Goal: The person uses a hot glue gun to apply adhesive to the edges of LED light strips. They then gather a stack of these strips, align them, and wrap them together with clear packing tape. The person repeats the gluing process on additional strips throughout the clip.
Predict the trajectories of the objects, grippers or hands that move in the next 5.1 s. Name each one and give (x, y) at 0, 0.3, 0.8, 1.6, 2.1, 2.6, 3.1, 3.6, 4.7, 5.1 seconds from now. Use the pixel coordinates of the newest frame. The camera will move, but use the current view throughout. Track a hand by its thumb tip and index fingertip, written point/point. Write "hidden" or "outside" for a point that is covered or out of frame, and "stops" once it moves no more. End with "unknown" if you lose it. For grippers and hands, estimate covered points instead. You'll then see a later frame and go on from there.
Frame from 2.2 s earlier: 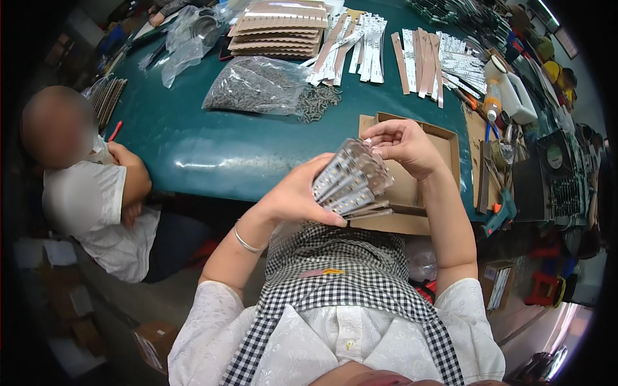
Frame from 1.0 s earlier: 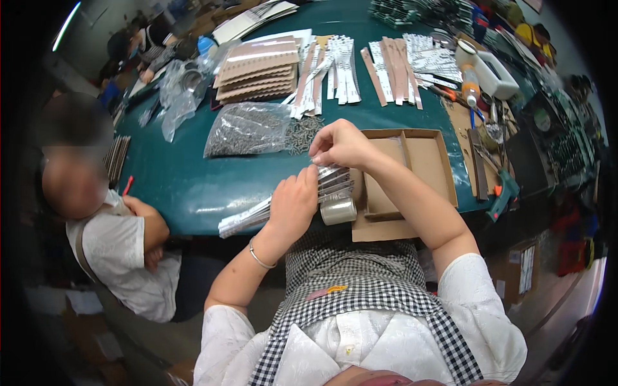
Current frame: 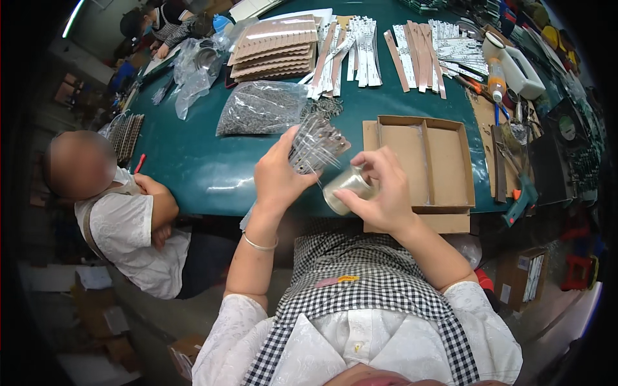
bundle of LED strips: (309, 156) (318, 173) (336, 200) (334, 204) (335, 204) (315, 204) (331, 196) (320, 196) (317, 206) (318, 215)
roll of clear tape: (348, 189) (362, 188) (373, 202) (382, 201) (376, 207) (363, 201) (369, 198) (349, 204) (364, 219) (386, 234)
left hand: (320, 167)/(299, 125) (334, 199)/(324, 147) (358, 241)/(313, 172) (323, 230)/(346, 189) (303, 220)/(351, 195) (281, 214)/(333, 189) (350, 222)/(319, 163) (339, 190)/(325, 156) (303, 212)/(334, 173) (301, 243)/(337, 183)
right hand: (342, 190)/(356, 163) (354, 186)/(365, 159) (351, 188)/(357, 175) (362, 202)/(367, 167) (358, 207)/(348, 176) (346, 205)/(354, 170) (344, 175)/(348, 181) (327, 223)/(346, 181) (344, 244)/(358, 168) (373, 262)/(374, 194)

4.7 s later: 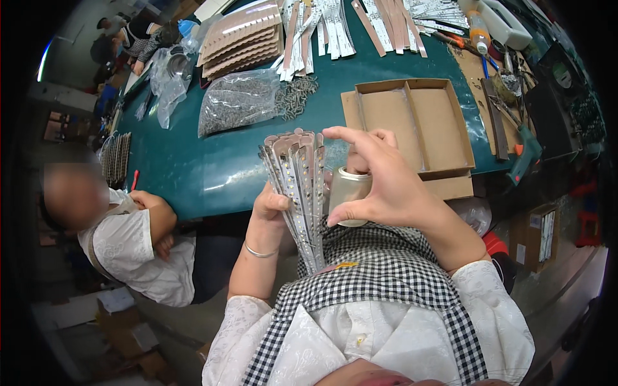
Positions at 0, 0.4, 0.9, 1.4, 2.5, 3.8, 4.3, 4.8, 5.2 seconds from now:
bundle of LED strips: (300, 191) (299, 201) (297, 199) (293, 204) (300, 221) (295, 190) (297, 200) (366, 201) (385, 199)
roll of clear tape: (350, 197) (375, 210) (382, 209) (366, 220) (360, 241) (338, 196) (377, 208) (358, 155) (356, 154)
left hand: (284, 201)/(314, 153) (284, 233)/(315, 164) (287, 247)/(313, 164) (288, 241)/(312, 168) (305, 279)/(317, 186) (296, 207)/(302, 155) (295, 213)/(308, 161) (366, 234)/(375, 179) (380, 240)/(383, 181)
right hand: (330, 228)/(331, 144) (362, 243)/(350, 170) (374, 245)/(369, 201) (372, 255)/(355, 222) (350, 217)/(345, 215) (341, 209)/(337, 177) (387, 219)/(371, 178) (382, 161)/(345, 146) (387, 157)/(352, 146)

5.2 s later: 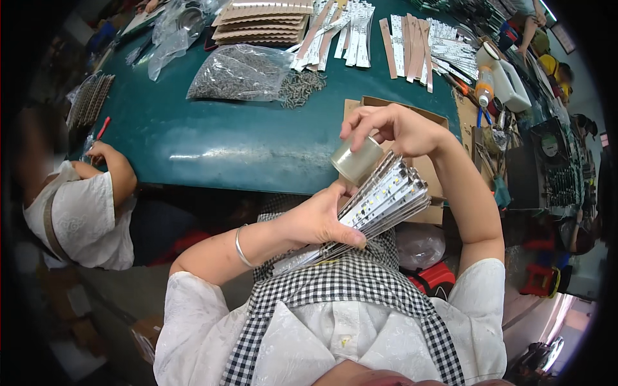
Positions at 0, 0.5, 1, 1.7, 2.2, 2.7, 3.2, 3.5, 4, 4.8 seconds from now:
bundle of LED strips: (372, 208) (374, 215) (359, 205) (311, 212) (340, 151) (322, 150) (301, 157) (298, 144) (275, 77) (284, 96)
roll of clear tape: (356, 159) (354, 167) (348, 162) (358, 171) (384, 166) (361, 161) (365, 193) (346, 131) (329, 100) (324, 118)
left hand: (366, 245)/(369, 191) (380, 254)/(392, 193) (377, 217)/(385, 168) (357, 175)/(356, 137) (343, 175)/(357, 142) (338, 157)/(333, 107) (321, 181)/(309, 117) (305, 145)/(323, 100) (308, 110)/(268, 15) (302, 87)/(316, 71)
right hand: (382, 171)/(356, 151) (390, 170)/(354, 163) (362, 167)/(354, 135) (362, 170)/(361, 148) (371, 167)/(380, 137) (341, 148)/(352, 135) (354, 191)/(357, 183) (336, 135)/(342, 124) (311, 100)/(324, 96) (313, 108)/(324, 98)

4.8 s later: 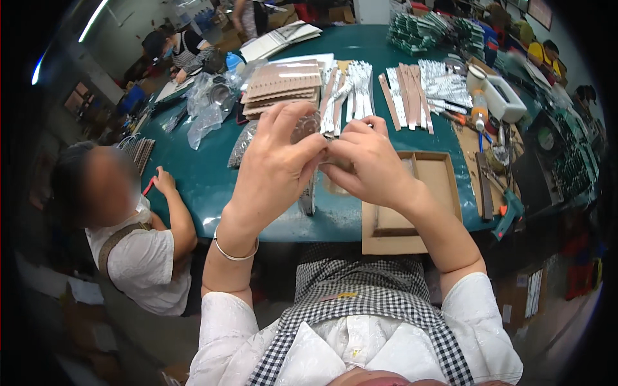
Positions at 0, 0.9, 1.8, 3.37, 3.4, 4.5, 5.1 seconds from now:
bundle of LED strips: (305, 164) (315, 177) (285, 168) (205, 144) (206, 141) (214, 149) (214, 149)
roll of clear tape: (337, 176) hidden hidden (457, 136) stops
left hand: (316, 156)/(323, 144) (323, 161)/(317, 157) (285, 161)/(282, 130) (226, 186)/(214, 179) (220, 182)/(208, 176) (401, 111)/(379, 104) (403, 107)/(391, 111)
right hand: (327, 170)/(334, 161) (335, 151)/(341, 153) (454, 126)/(456, 126) (376, 252)/(369, 229) (380, 256)/(373, 233) (420, 109)/(427, 103) (411, 103)/(419, 106)

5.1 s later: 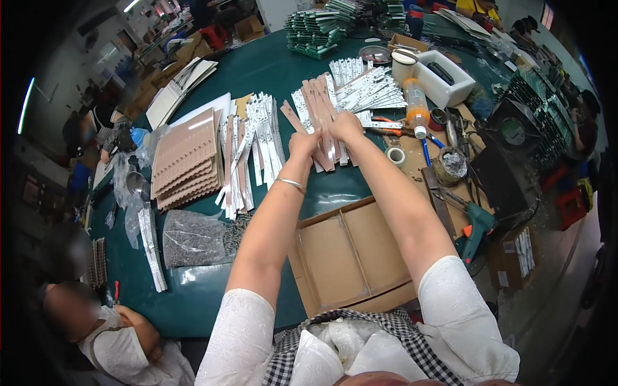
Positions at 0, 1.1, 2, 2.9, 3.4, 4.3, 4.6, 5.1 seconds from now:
bunch of loose LED strips: (319, 118) (297, 123) (301, 109) (436, 253) (425, 241) (408, 234) stops
left hand: (320, 130)/(309, 138) (309, 133)/(306, 135) (310, 139)/(303, 123) (399, 216)/(413, 206) (329, 275)/(341, 247) (327, 310)/(329, 305) (334, 306)/(336, 303) (268, 239)/(270, 235)
right hand: (327, 124)/(339, 122) (323, 98)/(310, 109) (328, 118)/(325, 115) (425, 254)/(431, 227) (413, 253)/(418, 225) (429, 240)/(434, 226) (429, 230)/(434, 226) (446, 224)/(448, 225)

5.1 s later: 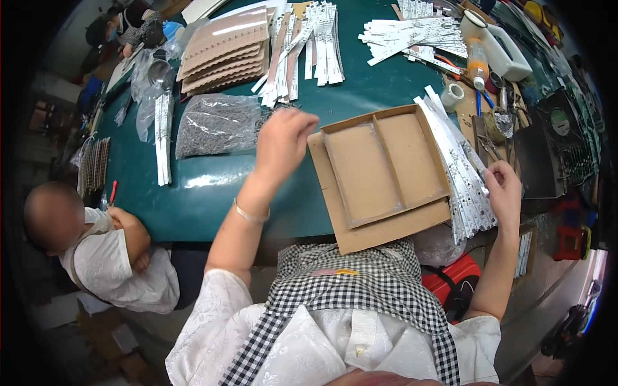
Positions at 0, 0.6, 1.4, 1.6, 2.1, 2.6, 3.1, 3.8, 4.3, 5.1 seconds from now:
green soldering gun with orange trigger: (512, 187) (512, 187) (512, 187) (512, 187) (512, 187) (511, 189) (541, 226) (490, 220) (470, 219) (472, 233)
single white LED strip: hidden (374, 176) (376, 175) (377, 177) (385, 191) stops
left hand: (314, 128)/(318, 124) (324, 111)/(322, 107) (376, 220)/(378, 208) (375, 226)/(373, 216) (359, 188)/(361, 181) (360, 177)/(365, 172) (367, 188)/(373, 183) stops
right hand: (486, 173)/(488, 175) (408, 220)/(416, 201) (388, 218)/(388, 213) (389, 218)/(391, 214) (512, 202)/(515, 196) (501, 199)/(504, 200) (528, 241)/(529, 226) (465, 252)/(468, 223) (443, 247)/(448, 220) (451, 263)/(450, 231)

